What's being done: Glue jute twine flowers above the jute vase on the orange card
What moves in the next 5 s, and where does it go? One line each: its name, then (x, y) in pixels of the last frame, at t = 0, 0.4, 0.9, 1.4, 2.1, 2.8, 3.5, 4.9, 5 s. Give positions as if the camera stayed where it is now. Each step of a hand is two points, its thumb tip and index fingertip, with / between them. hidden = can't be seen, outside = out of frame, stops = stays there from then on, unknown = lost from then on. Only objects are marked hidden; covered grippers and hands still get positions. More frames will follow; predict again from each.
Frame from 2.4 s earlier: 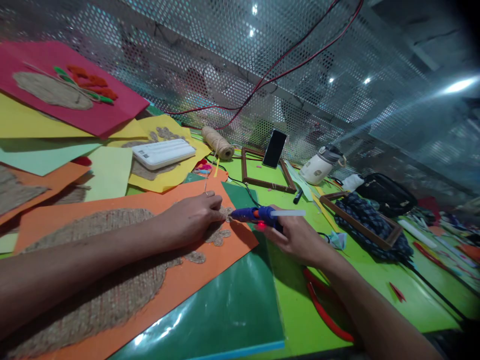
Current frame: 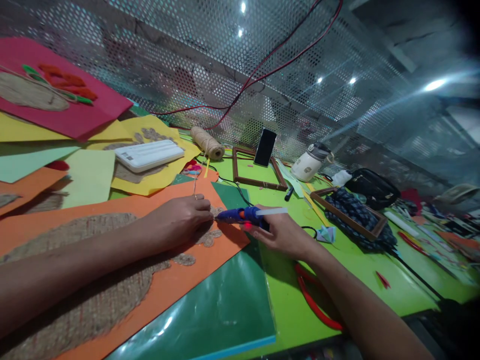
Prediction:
blue hot glue gun: (244, 215) (256, 208) (269, 188) (274, 186) (274, 192) stops
jute twine strand: (195, 189) (194, 189) (195, 188) (194, 184) (191, 185) (210, 189) (222, 206) (231, 198) (230, 198)
left hand: (213, 219)/(207, 229) (211, 217)/(210, 221) (208, 212)/(203, 220) (208, 210)/(203, 214) (206, 210)/(205, 212) (210, 213)/(212, 210) (214, 230)/(217, 229) (214, 224)/(217, 221) unknown
right hand: (246, 228)/(247, 227) (259, 219)/(263, 223) (266, 196)/(267, 191) (275, 196)/(275, 186) (226, 197)/(211, 192) (217, 209)/(204, 202) (224, 208)/(223, 210) (232, 218)/(231, 221) (233, 219)/(232, 221)

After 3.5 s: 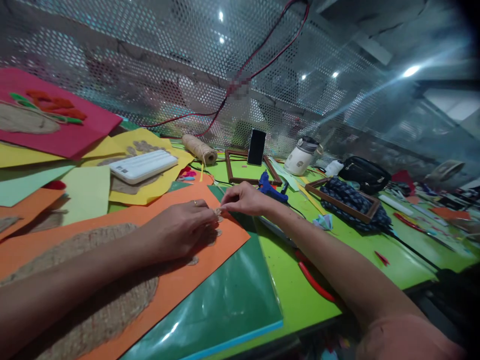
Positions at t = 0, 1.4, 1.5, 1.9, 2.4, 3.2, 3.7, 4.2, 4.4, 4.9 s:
jute twine strand: (219, 207) (227, 198) (226, 198) stops
right hand: (221, 209)/(221, 210) (230, 217)/(230, 220) (231, 218)/(231, 220) (229, 219)/(231, 222) (228, 220)/(225, 223) (225, 222)/(220, 225) (223, 223)/(219, 227) (219, 224)/(215, 229) (217, 224)/(215, 229) (234, 207)/(224, 212)

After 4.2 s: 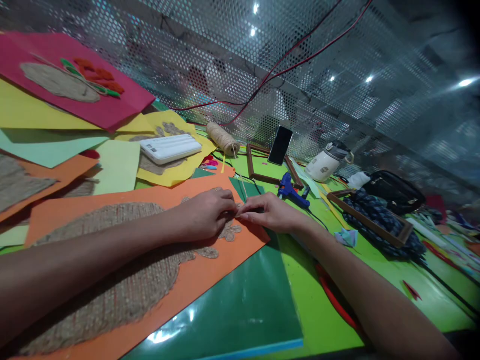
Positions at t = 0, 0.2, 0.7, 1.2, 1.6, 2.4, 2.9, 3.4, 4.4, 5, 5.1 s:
right hand: (240, 218)/(235, 222) (239, 218)/(235, 223) (257, 204)/(247, 206) (252, 213)/(240, 219) (252, 215)/(240, 222) (251, 218)/(242, 227) (248, 214)/(239, 221) (248, 219)/(245, 229) (249, 220)/(242, 228) (262, 212)/(249, 209) (262, 215)/(251, 212)

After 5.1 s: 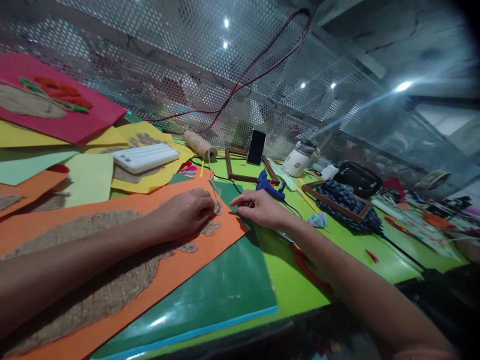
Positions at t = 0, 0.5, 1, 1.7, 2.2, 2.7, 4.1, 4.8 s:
red and yellow scissors: (295, 248) (295, 248) (295, 248) (295, 248) (295, 248) (298, 241) (269, 230) (269, 232)
left hand: (215, 211)/(209, 218) (215, 212)/(211, 218) (213, 211)/(211, 216) (212, 211)/(212, 216) (216, 209)/(209, 214) (217, 206)/(216, 210) (215, 206)/(215, 210) (212, 200)/(209, 207)
right hand: (239, 210)/(228, 208) (231, 215)/(218, 195) (231, 219)/(215, 201) (241, 207)/(235, 197) (269, 222)/(284, 231) (314, 259)/(295, 226) (276, 234)/(262, 220) (275, 236)/(264, 225)

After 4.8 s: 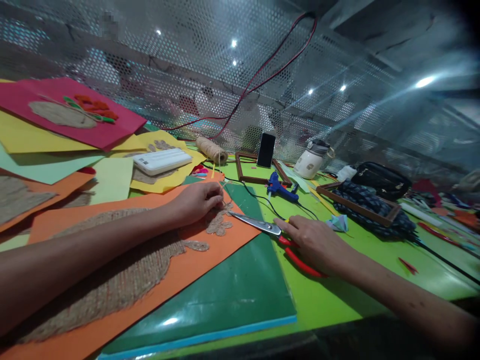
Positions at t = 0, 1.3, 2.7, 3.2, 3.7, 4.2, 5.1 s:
red and yellow scissors: (283, 234) (328, 250) stops
jute twine strand: (222, 184) (207, 190) (214, 197) (216, 195) (218, 193) (221, 195) (224, 195)
left hand: (223, 199)/(220, 207) (197, 179)/(198, 182) (202, 192)/(201, 194) (204, 186)/(201, 190) (208, 190)/(199, 199) (210, 194)/(203, 204) (216, 188)/(202, 193)
right hand: (290, 238)/(278, 226) (243, 221)/(228, 196) (244, 222)/(227, 209) (243, 212)/(238, 212) (242, 209)/(241, 209) (255, 213)/(246, 209) (255, 214)/(243, 214)

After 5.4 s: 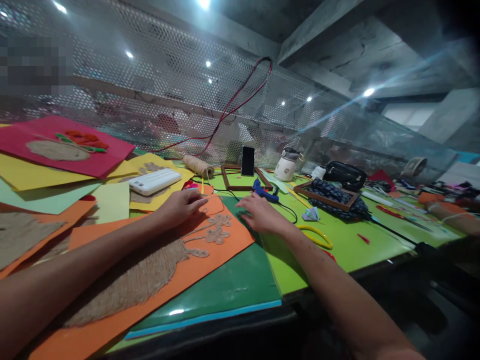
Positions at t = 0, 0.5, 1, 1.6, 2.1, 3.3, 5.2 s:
left hand: (208, 201)/(200, 210) (207, 205)/(204, 208) (206, 207)/(203, 211) (203, 195)/(197, 205) (202, 197)/(197, 205) (168, 217)/(167, 216) unknown
right hand: (245, 214)/(238, 212) (241, 212)/(228, 201) (244, 199)/(243, 206) (233, 218)/(220, 204) (239, 205)/(233, 201) (322, 281)/(320, 273) unknown

